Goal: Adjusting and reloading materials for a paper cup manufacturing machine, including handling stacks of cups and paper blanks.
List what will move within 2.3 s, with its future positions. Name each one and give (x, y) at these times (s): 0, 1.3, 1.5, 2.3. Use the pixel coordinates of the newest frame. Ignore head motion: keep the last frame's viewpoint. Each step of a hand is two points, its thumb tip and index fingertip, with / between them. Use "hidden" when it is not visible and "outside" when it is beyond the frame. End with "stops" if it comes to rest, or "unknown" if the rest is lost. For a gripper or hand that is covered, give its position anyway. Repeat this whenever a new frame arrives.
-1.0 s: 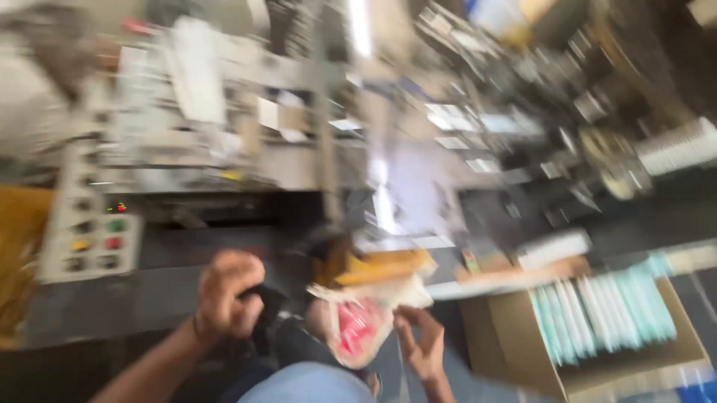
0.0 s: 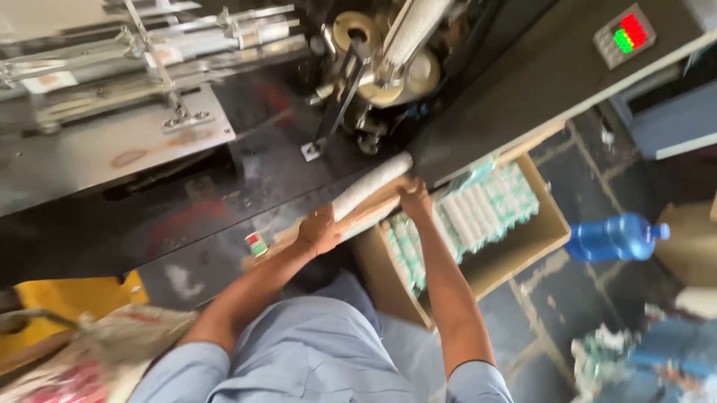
stack of patterned paper cups: (369, 187) (344, 208) stops
left hand: (339, 234)/(331, 203) (358, 212)/(348, 193) (355, 212)/(348, 191) (375, 214)/(360, 193)
right hand: (398, 186)/(419, 176) (374, 193)/(369, 184) (375, 194)/(371, 184) (370, 204)/(370, 197)

